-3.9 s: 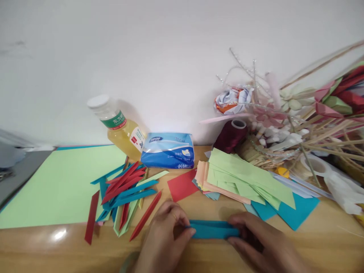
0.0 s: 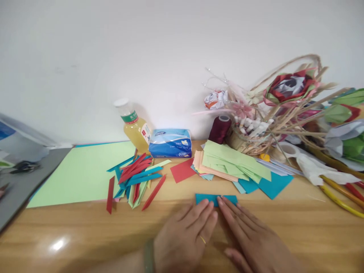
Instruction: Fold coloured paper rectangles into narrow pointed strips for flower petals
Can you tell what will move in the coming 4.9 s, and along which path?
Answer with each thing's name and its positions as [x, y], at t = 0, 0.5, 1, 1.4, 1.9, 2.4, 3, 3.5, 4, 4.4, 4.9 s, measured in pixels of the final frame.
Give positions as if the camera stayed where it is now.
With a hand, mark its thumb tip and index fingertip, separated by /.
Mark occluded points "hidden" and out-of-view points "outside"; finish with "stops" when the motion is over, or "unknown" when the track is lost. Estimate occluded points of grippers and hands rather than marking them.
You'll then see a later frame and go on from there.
teal blue paper rectangle: [216, 200] [207, 201] [211, 201] [224, 205] [219, 210] [224, 215] [204, 207] [202, 200] [199, 203] [198, 197] [198, 198]
left hand: [207, 233]/[211, 212] [200, 236]/[205, 213] [192, 236]/[200, 216] [204, 225]/[206, 209] [204, 237]/[206, 214] [215, 222]/[214, 208] [204, 200]/[202, 201] [197, 221]/[197, 217] [186, 232]/[188, 227] [186, 232]/[191, 222] [187, 235]/[194, 225]
right hand: [226, 239]/[221, 204] [228, 246]/[225, 203] [221, 247]/[215, 206] [226, 261]/[222, 211] [249, 256]/[241, 215] [239, 223]/[230, 195] [220, 225]/[206, 215] [211, 217]/[208, 219] [203, 221]/[203, 225] [204, 211]/[202, 216] [204, 209]/[205, 216]

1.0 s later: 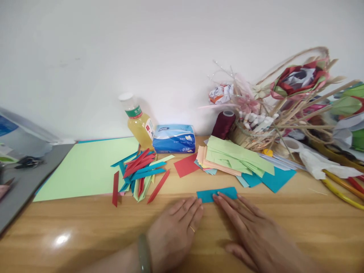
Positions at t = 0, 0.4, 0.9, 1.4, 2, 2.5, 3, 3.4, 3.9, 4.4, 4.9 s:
teal blue paper rectangle: [216, 195] [229, 198] [224, 203] [229, 208] [209, 200] [208, 194] [204, 197] [203, 191] stops
left hand: [197, 228]/[205, 209] [209, 218]/[211, 202] [209, 228]/[211, 208] [220, 215]/[218, 201] [210, 193]/[207, 194] [203, 213]/[203, 210] [192, 224]/[194, 219] [193, 224]/[197, 214] [193, 226]/[200, 217] [197, 222]/[201, 210] [195, 216]/[197, 215]
right hand: [226, 238]/[221, 199] [231, 251]/[228, 203] [254, 246]/[246, 207] [243, 215]/[235, 189] [226, 217]/[211, 208] [217, 209]/[213, 212] [208, 214]/[208, 218] [209, 204]/[207, 209] [209, 202]/[210, 209] [209, 202]/[210, 209] [211, 201]/[204, 201]

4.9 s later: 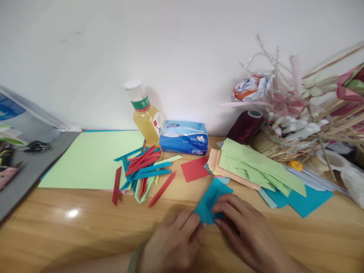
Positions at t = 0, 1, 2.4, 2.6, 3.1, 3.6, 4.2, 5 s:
teal blue paper rectangle: [213, 202] [224, 230] [218, 223] [215, 211] stops
left hand: [201, 231]/[203, 229] [201, 228]/[207, 212] [200, 213]/[207, 201] [198, 199]/[202, 191] [197, 198]/[204, 189] [196, 200]/[204, 190] stops
right hand: [222, 216]/[213, 215] [221, 209]/[215, 198] [221, 198]/[218, 199] [217, 187]/[211, 185] [217, 188]/[209, 186] [218, 192]/[208, 189] [220, 196]/[209, 190] [219, 194]/[204, 184]

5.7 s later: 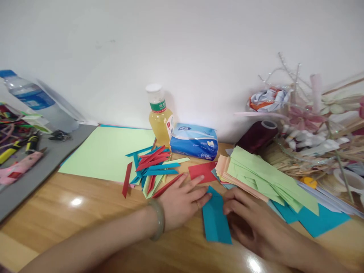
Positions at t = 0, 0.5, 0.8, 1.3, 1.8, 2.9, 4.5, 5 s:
teal blue paper rectangle: [216, 216] [213, 202] [211, 200] [208, 198] [208, 198] [212, 215] [213, 222] [215, 231]
left hand: [199, 204]/[211, 196] [203, 221]/[199, 222] [200, 224]/[195, 224] [200, 230]/[199, 233] [200, 232]/[206, 232] [200, 243]/[198, 237] [195, 236]/[204, 226] [198, 241]/[205, 230]
right hand: [234, 217]/[225, 218] [223, 215]/[216, 216] [219, 221]/[214, 222] [217, 211]/[217, 221] [217, 210]/[219, 218] [217, 227]/[217, 232] [220, 272]/[211, 261] [226, 239]/[215, 225]

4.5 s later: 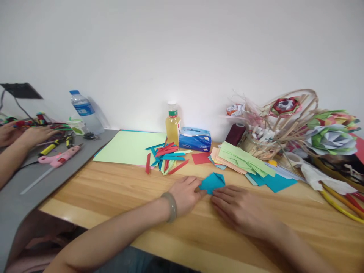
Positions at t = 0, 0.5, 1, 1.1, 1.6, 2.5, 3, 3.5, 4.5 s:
teal blue paper rectangle: [212, 183] [213, 190] [214, 207] [214, 207] [215, 208] [215, 207] [215, 208] [216, 209] [220, 194]
left hand: [200, 196]/[206, 192] [202, 199]/[207, 194] [198, 197]/[208, 194] [198, 197]/[208, 194] [206, 199]/[206, 192] [208, 195]/[202, 196] [208, 196]/[204, 197] [205, 198]/[206, 195] [201, 196]/[210, 194]
right hand: [217, 203]/[212, 204] [220, 189]/[213, 186] [216, 189]/[217, 196] [215, 189]/[216, 193] [216, 192]/[208, 191] [216, 199]/[208, 194] [216, 198]/[207, 192] [217, 200]/[208, 195] [233, 199]/[223, 200]

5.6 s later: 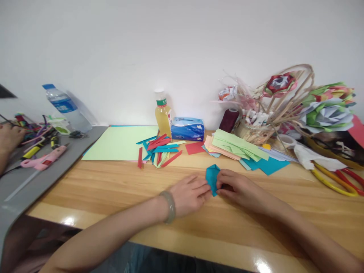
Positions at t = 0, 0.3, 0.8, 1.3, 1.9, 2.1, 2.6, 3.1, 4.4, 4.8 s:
left hand: [206, 197]/[210, 193] [210, 199]/[210, 197] [210, 200]/[211, 198] [210, 198]/[212, 197] [213, 196]/[214, 198] [214, 198]/[213, 199] [209, 202]/[216, 198] [210, 202]/[216, 199] [195, 185]/[198, 187] [200, 191]/[198, 188]
right hand: [219, 188]/[219, 193] [220, 187]/[220, 193] [219, 188]/[220, 193] [219, 187]/[219, 193] [220, 189]/[220, 193] [220, 188]/[219, 193] [219, 188]/[219, 193] [219, 188]/[220, 193] [224, 182]/[214, 180] [222, 184]/[218, 186]

